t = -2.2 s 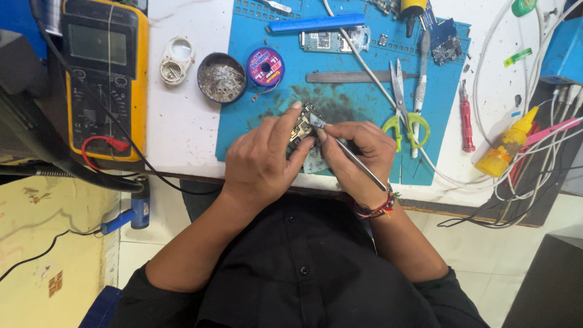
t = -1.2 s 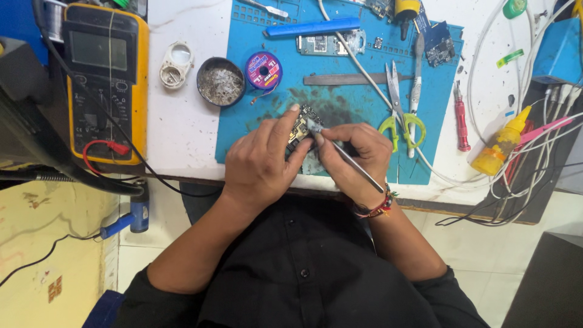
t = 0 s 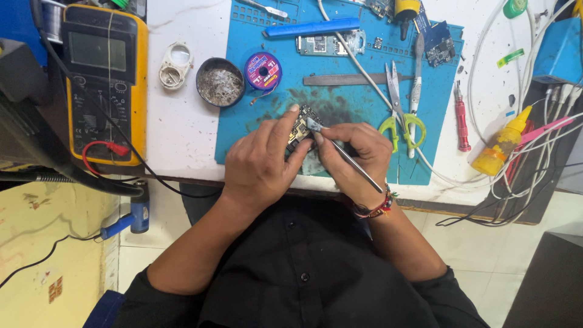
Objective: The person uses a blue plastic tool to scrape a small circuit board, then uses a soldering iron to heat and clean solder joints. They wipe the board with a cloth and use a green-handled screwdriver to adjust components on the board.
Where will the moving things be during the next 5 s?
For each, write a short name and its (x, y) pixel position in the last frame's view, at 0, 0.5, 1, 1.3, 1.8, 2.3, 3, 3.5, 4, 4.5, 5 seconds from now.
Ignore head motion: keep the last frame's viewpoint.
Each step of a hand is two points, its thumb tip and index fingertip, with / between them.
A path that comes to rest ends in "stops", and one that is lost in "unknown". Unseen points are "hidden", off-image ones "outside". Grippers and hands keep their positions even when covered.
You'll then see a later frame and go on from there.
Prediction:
small circuit board: (300, 128) (300, 127) (300, 129) (301, 130) (308, 142) (319, 150) (319, 150) hidden hidden hidden (327, 141)
slim silver metal tool: (350, 159) (351, 159) (350, 158) (353, 160) (360, 175) (344, 176) hidden hidden hidden hidden hidden
pale blue-grey cloth: (312, 161) (312, 161) (312, 161) (313, 161) (317, 158) (321, 186) (343, 34) stops
green-handled soldering iron: hidden hidden hidden hidden hidden hidden outside outside (389, 175) (391, 150) (393, 158)
flat metal file: (353, 79) (353, 79) (353, 79) (353, 79) (353, 79) (353, 79) (353, 79) (353, 79) (354, 85) (359, 86) (370, 90)
left hand: (308, 143)/(295, 104) (307, 143)/(295, 104) (308, 142)/(295, 105) (308, 144)/(296, 105) (314, 161)/(304, 128) (302, 184)/(316, 166) (300, 145)/(290, 116) (310, 113)/(329, 91) (319, 115)/(326, 86) (322, 133)/(327, 106) (318, 139)/(319, 110)
right hand: (321, 139)/(326, 133) (320, 139)/(326, 133) (321, 137)/(326, 130) (321, 139)/(326, 132) (327, 158)/(335, 152) (352, 192)/(365, 173) outside outside (378, 158)/(389, 153) (366, 138)/(371, 131) (375, 135)/(379, 129)

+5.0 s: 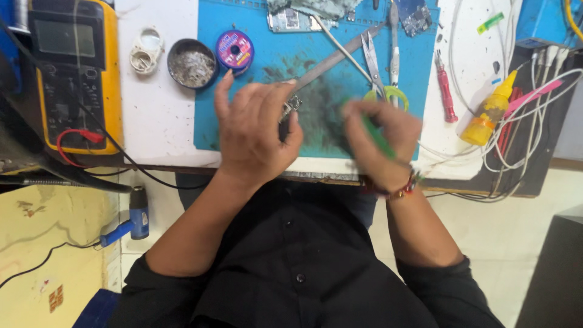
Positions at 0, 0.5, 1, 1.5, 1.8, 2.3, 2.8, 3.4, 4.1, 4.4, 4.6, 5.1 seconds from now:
small circuit board: (291, 108) (265, 107) stops
green-handled soldering iron: (369, 128) (332, 154) (330, 151) (328, 154) stops
flat metal file: (335, 59) (319, 61) stops
left hand: (292, 115)/(287, 83) (277, 127)/(257, 93) (277, 128)/(261, 95) stops
right hand: (349, 106)/(352, 100) (317, 140)/(324, 135) (313, 140)/(320, 136) (312, 141)/(319, 136) stops

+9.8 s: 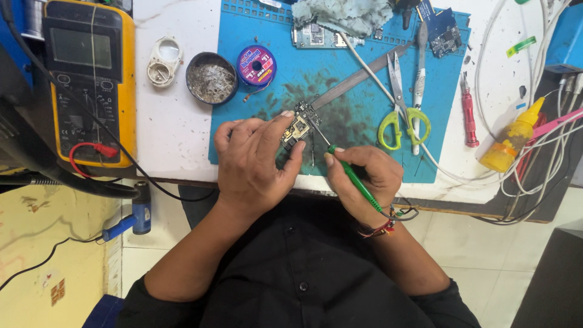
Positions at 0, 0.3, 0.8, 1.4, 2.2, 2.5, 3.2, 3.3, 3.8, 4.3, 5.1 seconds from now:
green-handled soldering iron: (347, 169) (345, 170) (347, 169) (347, 168) (363, 171) (367, 176) (351, 173) stops
left hand: (300, 143)/(288, 113) (300, 143)/(289, 113) (300, 143)/(288, 113) (300, 143)/(288, 112) (293, 144)/(299, 110) (275, 124)/(301, 101) (301, 137)/(287, 102) stops
right hand: (330, 157)/(339, 155) (330, 157)/(339, 155) (330, 157)/(339, 155) (330, 157)/(339, 154) (348, 154)/(355, 149) (350, 156)/(360, 150) (336, 159)/(342, 156) stops

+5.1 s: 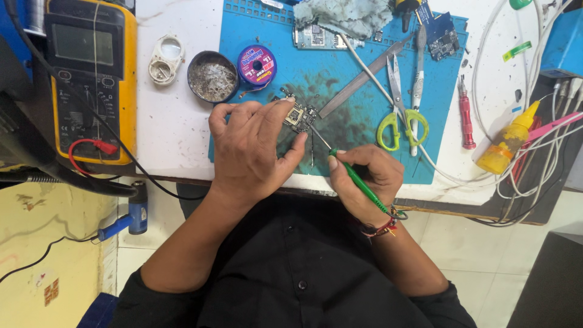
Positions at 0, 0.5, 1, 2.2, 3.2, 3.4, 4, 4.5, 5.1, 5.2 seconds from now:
green-handled soldering iron: (350, 171) (350, 167) (349, 166) (349, 169) (351, 167) (350, 170) (352, 169) (361, 169) (381, 162) (395, 144)
right hand: (335, 157)/(341, 155) (334, 157)/(341, 155) (332, 155)/(339, 153) (335, 157)/(341, 154) (336, 157)/(342, 155) (335, 158)/(342, 156) (337, 158)/(342, 156) (349, 154)/(356, 147) (371, 138)/(378, 137) (372, 140)/(378, 138)

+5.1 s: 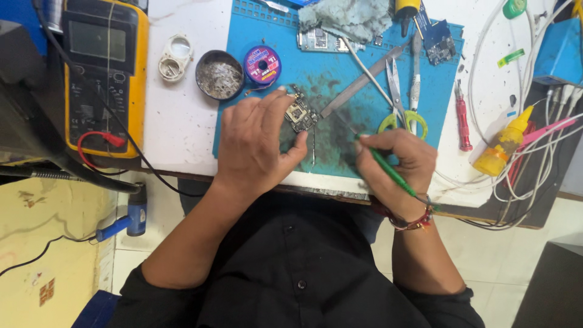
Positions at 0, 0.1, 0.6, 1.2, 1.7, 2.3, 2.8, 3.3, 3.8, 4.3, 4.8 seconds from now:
green-handled soldering iron: (376, 158) (389, 141) (369, 161) (351, 159) stops
left hand: (300, 134)/(288, 95) (299, 134)/(291, 95) (276, 122)/(290, 94) (280, 128)/(285, 95) (291, 131)/(290, 97) stops
right hand: (367, 135)/(373, 134) (368, 136)/(373, 135) (352, 148)/(358, 140) (333, 150)/(339, 144) (329, 149)/(335, 148) stops

